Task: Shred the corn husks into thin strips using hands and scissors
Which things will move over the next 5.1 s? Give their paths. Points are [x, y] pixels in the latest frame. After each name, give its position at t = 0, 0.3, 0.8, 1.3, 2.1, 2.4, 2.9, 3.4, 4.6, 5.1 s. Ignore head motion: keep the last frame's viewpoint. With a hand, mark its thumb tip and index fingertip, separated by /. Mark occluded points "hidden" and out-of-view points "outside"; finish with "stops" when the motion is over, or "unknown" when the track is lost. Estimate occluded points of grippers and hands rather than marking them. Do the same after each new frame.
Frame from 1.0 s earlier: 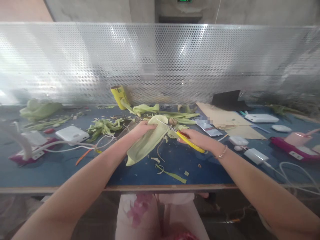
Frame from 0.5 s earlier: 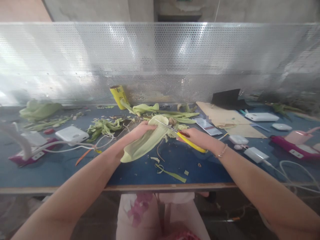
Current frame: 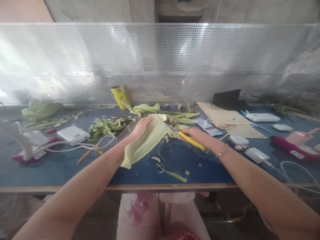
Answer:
broad pale green corn husk: [148, 140] [149, 139] [152, 143] [152, 143] [160, 142] [163, 139] [158, 136] [164, 135] [160, 134] [155, 135]
scissors with yellow and red handles: [182, 134] [182, 134] [181, 136] [180, 133] [186, 121] [191, 119] [190, 119] [194, 119] [192, 122] [188, 126]
right hand: [177, 138]/[185, 141] [177, 139]/[185, 140] [175, 140]/[182, 141] [176, 137]/[185, 141] [172, 131]/[182, 128] [176, 128]/[186, 126] [175, 131]/[185, 127] [177, 126]/[187, 124] [179, 134]/[186, 128] [180, 135]/[187, 132]

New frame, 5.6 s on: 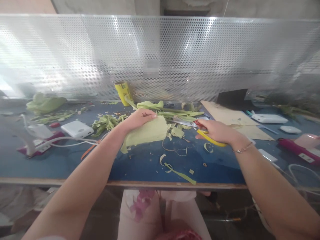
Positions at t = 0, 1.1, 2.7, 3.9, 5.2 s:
broad pale green corn husk: hidden [150, 136] [148, 133] [150, 134] [146, 131]
scissors with yellow and red handles: [199, 129] [195, 138] [193, 138] [192, 138] [190, 137]
right hand: [194, 137]/[199, 130] [190, 145]/[205, 140] [192, 148]/[193, 137] [190, 147]/[191, 139] [195, 141]/[202, 142]

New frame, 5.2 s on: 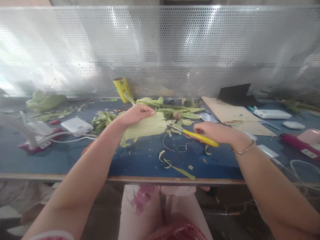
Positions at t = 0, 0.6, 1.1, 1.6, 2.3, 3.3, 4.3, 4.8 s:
broad pale green corn husk: [145, 127] [144, 126] [143, 127] [147, 124] [150, 125] [152, 127] [151, 123] [156, 123]
scissors with yellow and red handles: [189, 133] [183, 144] [190, 122] [194, 129] [190, 136] [189, 137] [194, 132] [197, 131]
left hand: [155, 114]/[155, 117] [154, 112]/[151, 117] [150, 108]/[146, 115] [147, 105]/[146, 109] [150, 107]/[150, 110] [152, 108]/[152, 111] [148, 104]/[149, 107] [146, 101]/[148, 107]
right hand: [194, 137]/[201, 138] [192, 153]/[194, 151] [190, 132]/[191, 126] [194, 142]/[195, 130] [191, 147]/[190, 138] [191, 143]/[194, 143] [192, 143]/[196, 134] [194, 128]/[199, 127]

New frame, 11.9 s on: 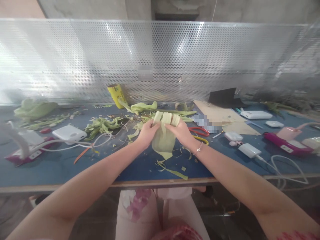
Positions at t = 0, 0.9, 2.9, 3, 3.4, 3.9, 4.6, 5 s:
broad pale green corn husk: [163, 135] [165, 136] [170, 129] [171, 129] [174, 124] [173, 126] stops
left hand: [162, 122]/[162, 124] [161, 125]/[161, 123] [161, 123]/[160, 126] [160, 123]/[159, 126] [159, 120]/[155, 122] [158, 121]/[156, 123] [160, 140]/[163, 139] [160, 139]/[161, 141]
right hand: [165, 125]/[165, 120] [166, 124]/[169, 119] [173, 120]/[173, 115] [175, 119]/[175, 115] [181, 115]/[181, 111] [180, 115]/[180, 111] [174, 122]/[180, 108] [160, 145]/[163, 144]

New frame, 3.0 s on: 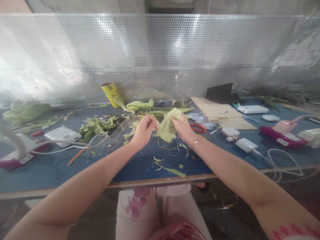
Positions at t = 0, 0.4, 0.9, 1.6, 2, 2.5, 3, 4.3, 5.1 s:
broad pale green corn husk: [167, 127] [171, 122] [170, 124] [167, 123] [168, 124] [167, 124] [166, 125] [165, 122] [164, 119]
left hand: [156, 121]/[155, 124] [154, 118]/[151, 121] [153, 119]/[151, 122] [157, 138]/[160, 138] [156, 137]/[157, 140] [156, 135]/[159, 137] [153, 129]/[156, 131] [156, 131]/[160, 123] [162, 132]/[159, 115]
right hand: [171, 117]/[171, 113] [177, 113]/[178, 108] [176, 113]/[176, 109] [170, 120]/[176, 105] [157, 144]/[160, 143] [161, 140]/[160, 143] [162, 140]/[163, 145] [172, 123]/[170, 115] [168, 118]/[168, 110]

